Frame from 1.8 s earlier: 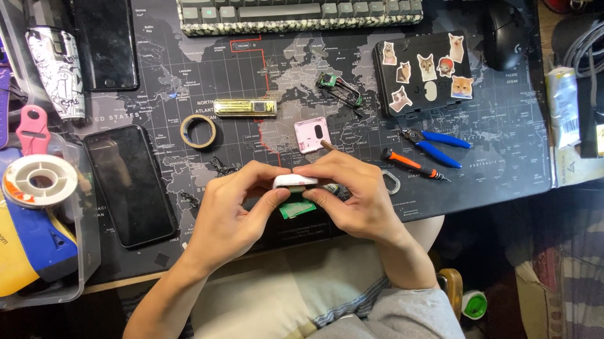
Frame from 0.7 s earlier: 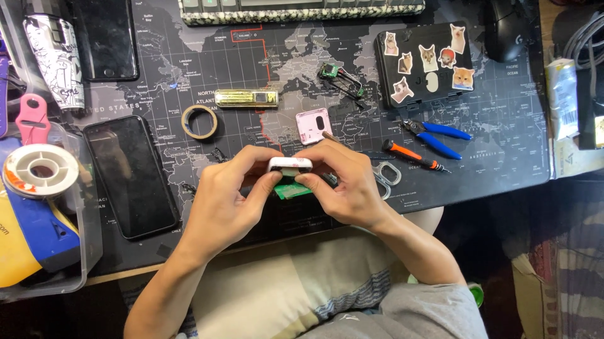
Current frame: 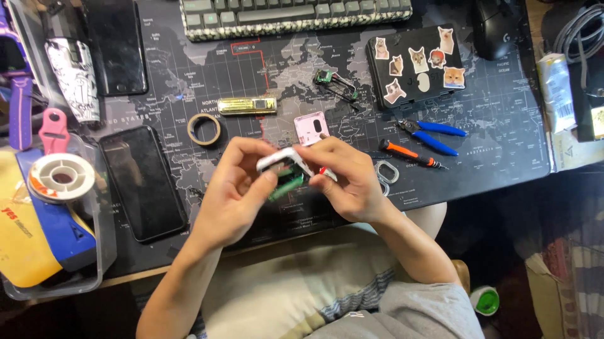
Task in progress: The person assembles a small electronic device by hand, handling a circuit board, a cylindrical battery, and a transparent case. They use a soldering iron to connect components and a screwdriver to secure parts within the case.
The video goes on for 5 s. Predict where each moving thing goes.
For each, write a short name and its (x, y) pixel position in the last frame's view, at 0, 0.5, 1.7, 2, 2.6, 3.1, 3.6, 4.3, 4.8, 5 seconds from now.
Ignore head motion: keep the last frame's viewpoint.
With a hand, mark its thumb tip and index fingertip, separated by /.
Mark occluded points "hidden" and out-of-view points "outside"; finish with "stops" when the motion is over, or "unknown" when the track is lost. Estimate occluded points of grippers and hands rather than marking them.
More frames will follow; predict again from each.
small white device case with green circuit board: (284, 168) (290, 179) (297, 185) (300, 193) (298, 197) (292, 180) (306, 180) (289, 159) (293, 158) (294, 159)
left hand: (271, 173)/(271, 152) (292, 184)/(297, 170) (298, 194)/(304, 175) (302, 197)/(301, 180) (298, 195)/(308, 186) (296, 185)/(295, 175) (308, 205)/(303, 151) (299, 173)/(276, 160) (303, 177)/(284, 161) (300, 182)/(287, 159)
right hand: (310, 178)/(298, 147) (309, 180)/(299, 168) (327, 191)/(311, 177) (327, 195)/(314, 189) (323, 203)/(314, 194) (318, 189)/(307, 174) (326, 153)/(312, 152) (293, 173)/(297, 170) (300, 172)/(290, 162) (300, 176)/(289, 159)

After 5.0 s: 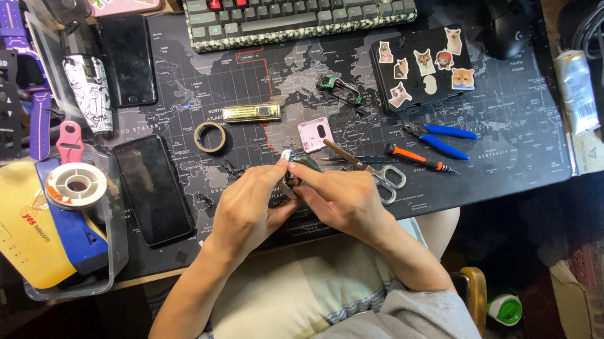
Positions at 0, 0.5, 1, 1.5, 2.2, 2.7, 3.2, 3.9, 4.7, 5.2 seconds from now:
small white device case with green circuit board: (295, 166) (302, 188) (257, 181) (242, 158) (269, 194) (265, 202) (267, 201) (285, 200) (269, 191) (260, 188)
scissors with clear handles: (365, 168) (365, 168) (359, 167) (374, 149) (324, 270) (321, 259) (340, 272) (330, 254) (372, 221) (350, 229)
silver cylindrical battery: hidden hidden (252, 192) (233, 182) hidden hidden hidden hidden (343, 208) (322, 217)
left hand: (302, 188)/(288, 166) (311, 208)/(302, 174) (277, 215)/(243, 168) (226, 197)/(221, 158) (290, 244)/(252, 203) (296, 249)/(243, 221) (295, 248)/(245, 218) (301, 244)/(277, 200) (268, 246)/(266, 170) (278, 228)/(269, 176)
right hand: (302, 183)/(289, 166) (301, 192)/(299, 176) (366, 157)/(360, 147) (372, 151)/(371, 140) (327, 248)/(318, 251) (324, 246)/(316, 244) (325, 257)/(321, 246) (308, 234)/(311, 227) (329, 228)/(322, 192) (302, 225)/(309, 200)

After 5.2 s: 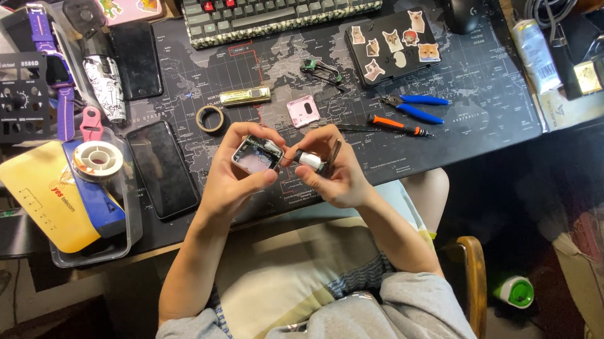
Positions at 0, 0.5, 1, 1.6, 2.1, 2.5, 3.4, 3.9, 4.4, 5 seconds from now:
small white device case with green circuit board: (257, 156) (259, 167) (258, 190) (254, 183) (254, 183) hidden hidden hidden hidden hidden
scissors with clear handles: (331, 158) (320, 155) (294, 168) (293, 176) (293, 180) (285, 168) (348, 95) (345, 99) (338, 96) (344, 102)
silver cylindrical battery: (311, 161) (298, 155) (280, 171) (271, 177) hidden hidden (264, 168) (265, 171) (247, 156) (267, 171)
left hand: (272, 174)/(262, 133) (290, 180)/(270, 131) (272, 192)/(245, 154) (211, 174)/(207, 158) (268, 187)/(261, 168) (272, 180)/(267, 165) (262, 168)/(255, 163) (265, 168)/(257, 162) (243, 160)/(242, 142) (263, 171)/(259, 166)
right hand: (293, 169)/(297, 147) (289, 164)/(292, 144) (279, 175)/(280, 164) (275, 184)/(271, 173) (275, 185)/(275, 172) (278, 195)/(281, 157) (350, 114)/(353, 94) (344, 120)/(348, 98) (337, 116)/(341, 91) (345, 121)/(343, 95)

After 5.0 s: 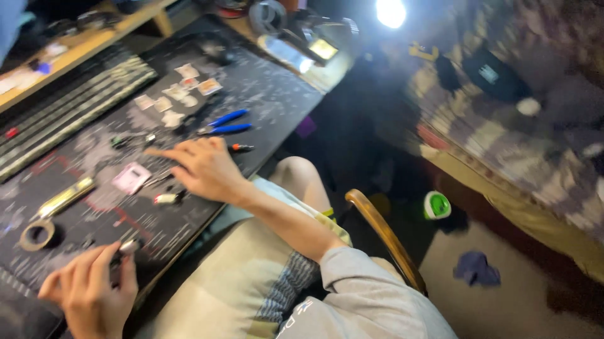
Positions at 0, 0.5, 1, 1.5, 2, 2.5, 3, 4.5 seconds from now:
scissors with clear handles: (168, 154) (172, 157) (171, 158) (173, 159) (187, 161) stops
cylindrical battery with red end: (166, 199) (166, 199) (166, 199) (166, 199) (166, 199) (138, 246) (134, 253) (157, 205)
left hand: (124, 249)/(118, 247) (126, 255)/(119, 251) (124, 254)/(117, 250) (123, 254)/(116, 248) (126, 261)/(116, 249) (129, 256)/(119, 249) (130, 253)/(121, 250) (130, 258)/(119, 252)
right hand: (173, 168)/(153, 150) (175, 171)/(166, 157) (173, 170)/(164, 158) (171, 168)/(161, 160) (164, 215)/(160, 194) (136, 251)/(129, 244) (135, 251)/(122, 250) (147, 209)/(150, 201)

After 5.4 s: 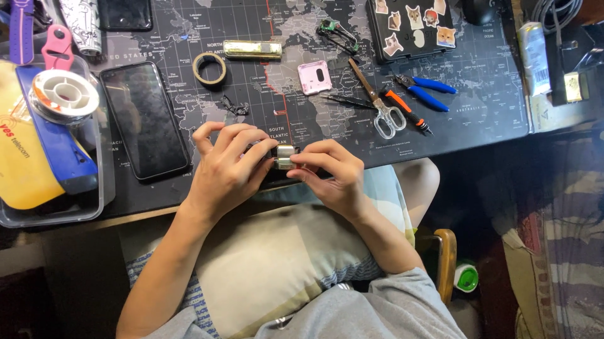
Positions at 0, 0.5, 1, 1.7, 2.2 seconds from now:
right hand: (289, 166)/(292, 156) (284, 154)/(284, 146) (283, 155)/(287, 148) (281, 162)/(286, 151) (288, 162)/(292, 152)

